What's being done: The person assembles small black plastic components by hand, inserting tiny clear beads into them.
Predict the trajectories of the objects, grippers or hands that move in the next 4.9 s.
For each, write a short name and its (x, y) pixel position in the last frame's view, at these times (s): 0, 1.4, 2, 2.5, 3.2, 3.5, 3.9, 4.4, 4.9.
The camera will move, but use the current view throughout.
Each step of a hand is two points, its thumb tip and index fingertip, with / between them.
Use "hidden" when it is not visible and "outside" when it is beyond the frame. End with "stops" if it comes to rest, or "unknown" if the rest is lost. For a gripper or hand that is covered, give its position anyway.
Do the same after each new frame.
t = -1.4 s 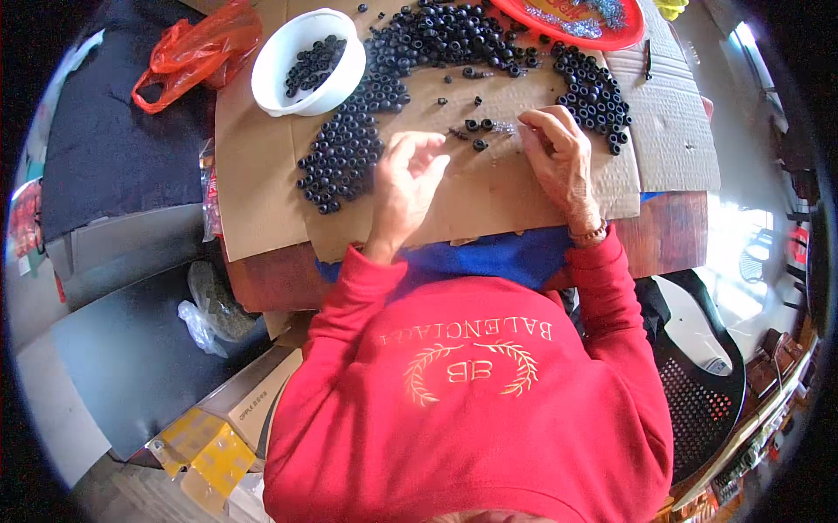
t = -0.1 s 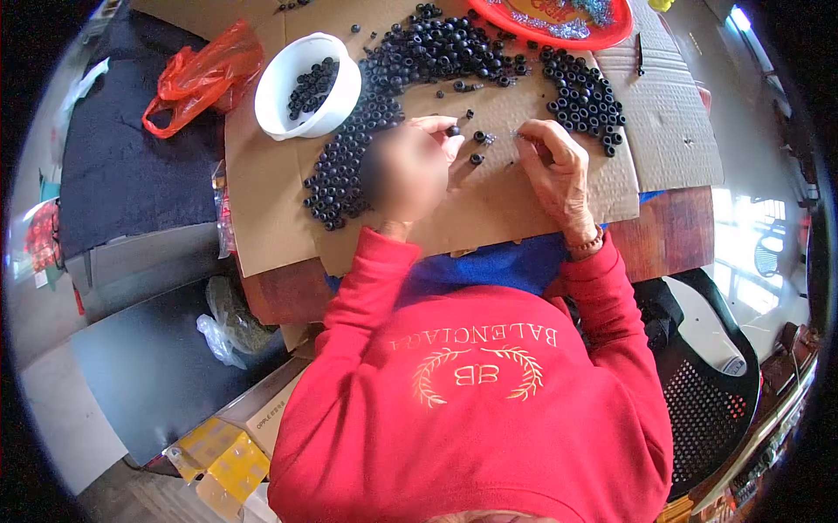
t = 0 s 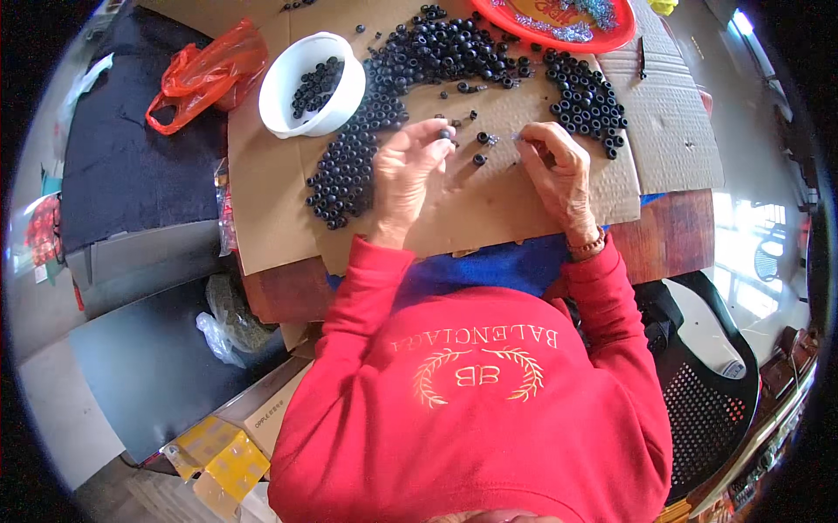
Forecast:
round black plastic shell: (446, 133) (455, 182) (456, 194) (461, 203) (422, 172) (429, 168) stops
left hand: (442, 146)/(442, 124) (439, 185)/(446, 172) (454, 201)/(451, 187) (459, 212)/(453, 197) (425, 183)/(418, 171) (433, 175)/(428, 165) stops
right hand: (523, 143)/(525, 137) (471, 192)/(470, 178) (471, 204)/(471, 194) (478, 212)/(476, 204) (486, 195)/(482, 189) (474, 198)/(468, 189) (467, 148)/(462, 139) (495, 192)/(488, 181) (506, 186)/(502, 175)

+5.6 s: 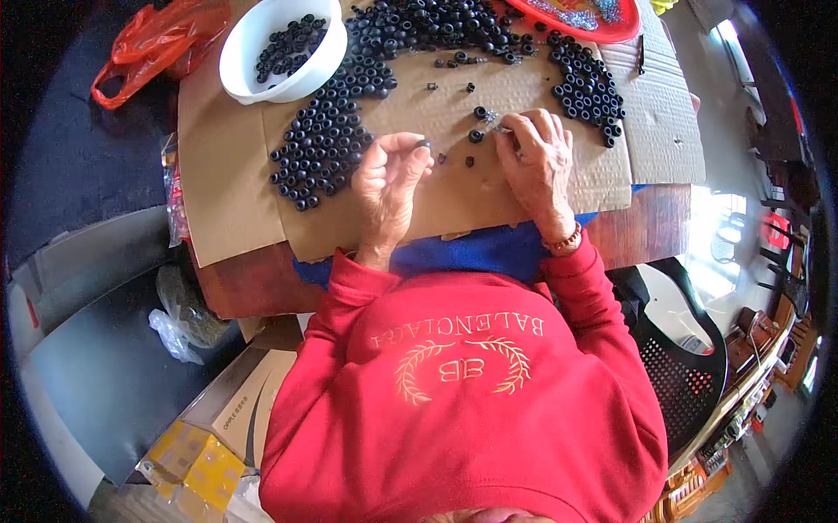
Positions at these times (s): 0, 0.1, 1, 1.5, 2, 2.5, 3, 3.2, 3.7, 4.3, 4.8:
tiny silvery springs: (499, 128) (503, 130) (484, 148) (470, 161) (466, 150) (483, 135) (490, 134) (483, 132) (504, 114) (505, 130) (495, 127)
right hand: (502, 133)/(508, 123) (504, 133)/(509, 122) (472, 165)/(467, 157) (471, 169)/(470, 156) (473, 160)/(474, 154) (483, 141)/(480, 137) (484, 149)/(485, 147) (480, 146)/(481, 144) (497, 127)/(492, 125) (510, 128)/(503, 132) (488, 142)/(496, 135)

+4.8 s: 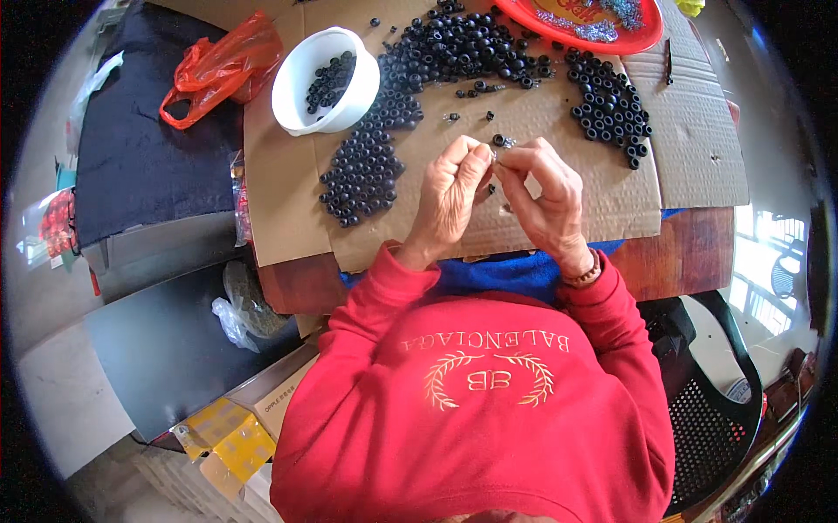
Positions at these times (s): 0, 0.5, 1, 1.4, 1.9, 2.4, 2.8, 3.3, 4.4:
round black plastic shell: hidden hidden hidden (428, 182) (445, 215) (452, 229) (451, 236) (453, 224) (480, 237)
tiny silvery springs: (494, 157) (511, 150) hidden hidden hidden hidden hidden hidden hidden
left hand: (484, 144)/(488, 166) (473, 137)/(465, 139) (430, 168)/(439, 149) (415, 191)/(425, 166) (431, 219)/(439, 202) (435, 235)/(448, 215) (441, 250)/(449, 221) (440, 229)/(448, 208) (467, 237)/(477, 226)
right hand: (501, 169)/(504, 163) (518, 158)/(519, 152) (521, 147)/(518, 142) (534, 146)/(530, 141) (482, 233)/(479, 231) (481, 248)/(479, 247) (484, 249)/(481, 247) (482, 236)/(480, 235) (484, 245)/(492, 236)

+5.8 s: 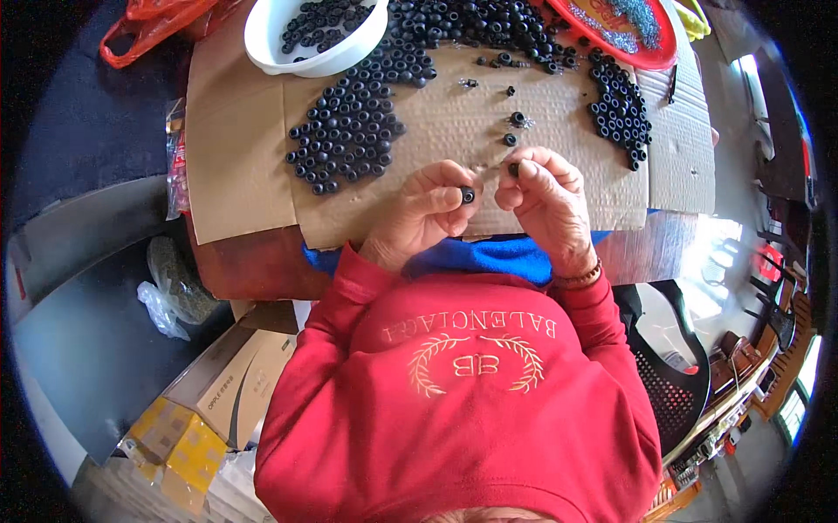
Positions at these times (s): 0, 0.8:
small black plastic insert: (513, 169) (525, 190)
right hand: (527, 167)/(517, 160) (530, 197)/(531, 181)

